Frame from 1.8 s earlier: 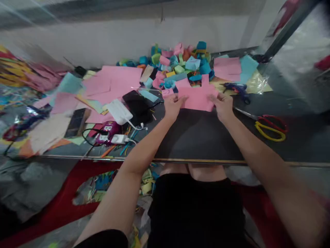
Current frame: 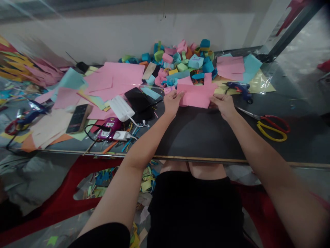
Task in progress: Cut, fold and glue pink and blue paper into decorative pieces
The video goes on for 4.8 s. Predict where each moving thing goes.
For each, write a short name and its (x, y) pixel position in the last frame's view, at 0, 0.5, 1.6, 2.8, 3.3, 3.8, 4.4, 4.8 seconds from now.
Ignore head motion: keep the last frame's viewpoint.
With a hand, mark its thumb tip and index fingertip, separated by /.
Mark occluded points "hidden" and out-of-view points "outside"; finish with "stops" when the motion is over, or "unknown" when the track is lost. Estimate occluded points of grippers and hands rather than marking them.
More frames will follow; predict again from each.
pink paper sheet: (196, 96) (194, 95) (189, 87) (197, 89) (203, 80) (211, 87) (205, 78) (204, 76)
left hand: (185, 90)/(183, 92) (183, 88)/(181, 90) (205, 102)/(203, 110) (207, 110)/(200, 115) (200, 99)/(198, 106) (200, 103)/(199, 110) (201, 97)/(198, 106) (183, 91)/(191, 99)
right hand: (206, 96)/(209, 100) (201, 103)/(206, 106) (200, 99)/(206, 106) (214, 92)/(213, 111) (202, 98)/(203, 106) (201, 105)/(206, 109) (202, 99)/(204, 103) (208, 94)/(208, 99)

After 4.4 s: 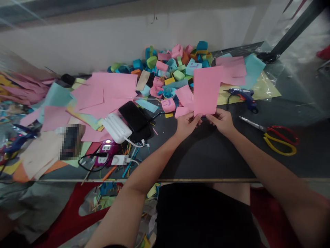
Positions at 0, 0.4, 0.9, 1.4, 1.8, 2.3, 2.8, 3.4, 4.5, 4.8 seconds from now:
pink paper sheet: (207, 90) (205, 88) (208, 93) (203, 101) (206, 101) (200, 103) (192, 116) (193, 122) (192, 118) (194, 116)
light blue paper strip: (178, 84) (178, 84) (178, 84) (178, 84) (178, 84) (178, 84) (178, 84) (178, 84) (185, 86) (185, 100)
left hand: (203, 113)/(200, 119) (184, 110)/(192, 113) (189, 113)/(188, 118) (189, 115)/(189, 107) (191, 117)/(194, 113) (188, 115)/(174, 97) (190, 121)/(177, 102) (188, 123)/(196, 118) (189, 123)/(194, 117) (189, 120)/(192, 114)
right hand: (205, 115)/(207, 116) (211, 109)/(210, 111) (213, 106)/(214, 107) (224, 99)/(225, 101) (218, 104)/(224, 96) (219, 106)/(220, 101) (208, 117)/(205, 115) (205, 119)/(197, 117) (191, 87)/(195, 80) (200, 93)/(201, 99)

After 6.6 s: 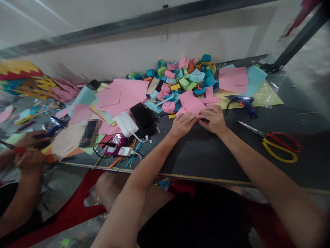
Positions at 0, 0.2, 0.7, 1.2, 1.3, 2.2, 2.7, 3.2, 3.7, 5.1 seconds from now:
pink paper sheet: (193, 105) (193, 106) (195, 112) (197, 114) (198, 114) (197, 117) (202, 125) (195, 128) stops
left hand: (194, 120)/(196, 118) (194, 121)/(197, 118) (198, 126)/(200, 123) (201, 128)/(201, 126) (200, 127)/(200, 125) (202, 128)/(197, 110) (200, 121)/(200, 122) (197, 118)/(190, 123) (196, 117)/(186, 123) (196, 117)/(186, 123)
right hand: (197, 117)/(197, 118) (198, 119)/(197, 120) (202, 124)/(202, 125) (206, 126)/(205, 126) (208, 124)/(207, 125) (207, 122)/(205, 123) (210, 117)/(212, 126) (204, 123)/(207, 129) stops

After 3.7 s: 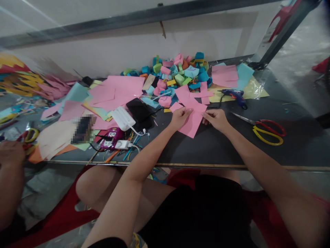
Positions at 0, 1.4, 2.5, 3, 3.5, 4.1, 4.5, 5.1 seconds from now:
pink paper sheet: (192, 118) (192, 118) (183, 106) (179, 109) (180, 110) (181, 112) (183, 114) (186, 116)
red and yellow handled scissors: (261, 127) (261, 127) (248, 121) (216, 113) (221, 117) (220, 117) (219, 118) (218, 119)
left hand: (193, 108)/(183, 116) (193, 108)/(184, 116) (182, 97)/(181, 106) (177, 97)/(172, 107) unknown
right hand: (200, 113)/(202, 119) (199, 113)/(201, 120) (239, 118)/(239, 125) (225, 95)/(211, 124) (235, 98)/(221, 126) (232, 99)/(221, 127) (228, 102)/(217, 129) (228, 103)/(215, 128)

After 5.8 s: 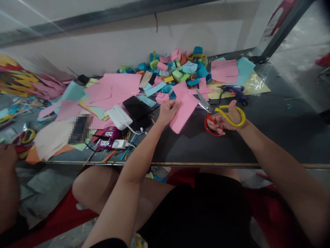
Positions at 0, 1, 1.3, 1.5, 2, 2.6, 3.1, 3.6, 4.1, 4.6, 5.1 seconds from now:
pink paper sheet: (184, 113) (185, 114) (186, 114) (186, 114) (186, 114) (175, 107) (181, 111) (185, 114) (184, 113) (185, 109) (187, 104)
red and yellow handled scissors: (217, 116) (217, 116) (217, 117) (217, 116) (218, 116) (228, 107) (232, 109) (254, 117) (253, 115) (248, 118) (248, 118)
left hand: (181, 101)/(174, 110) (184, 103)/(173, 111) (185, 103)/(174, 112) (186, 103)/(175, 112) (186, 102)/(175, 112) (173, 97)/(168, 107) (179, 99)/(173, 109) (185, 101)/(178, 112) (183, 101)/(177, 111) (181, 99)/(179, 107) (190, 120)/(180, 91)
right hand: (232, 97)/(217, 124) (228, 100)/(215, 126) (226, 100)/(215, 126) (228, 100)/(215, 125) (229, 96)/(213, 124) (243, 88)/(223, 114) (230, 103)/(225, 118) (254, 121)/(258, 119) (252, 121)/(253, 113) (204, 122)/(205, 121) (190, 106)/(198, 112)

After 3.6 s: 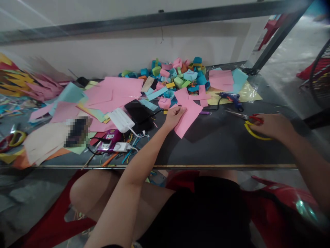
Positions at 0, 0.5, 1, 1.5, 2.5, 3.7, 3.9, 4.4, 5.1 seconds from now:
pink paper sheet: (187, 118) (186, 117) (187, 114) (189, 108) (190, 104) (177, 99) (156, 95) (155, 96) (185, 101)
pink paper half-sheet: hidden hidden hidden hidden (208, 117) (211, 109) (217, 107) (205, 121) (194, 124)
left hand: (188, 106)/(180, 115) (187, 106)/(180, 115) (185, 104)/(181, 111) (192, 124)/(183, 96) (182, 108)/(185, 110) (165, 95)/(170, 104) (147, 93)/(154, 102) (146, 94)/(149, 100) (178, 100)/(179, 111)
right hand: (249, 125)/(253, 124) (247, 125)/(248, 118) (205, 125)/(205, 124) (193, 110)/(199, 117) (201, 110)/(207, 112) (217, 104)/(221, 107) (221, 103)/(224, 106) (207, 115)/(211, 118) (204, 110)/(198, 113)

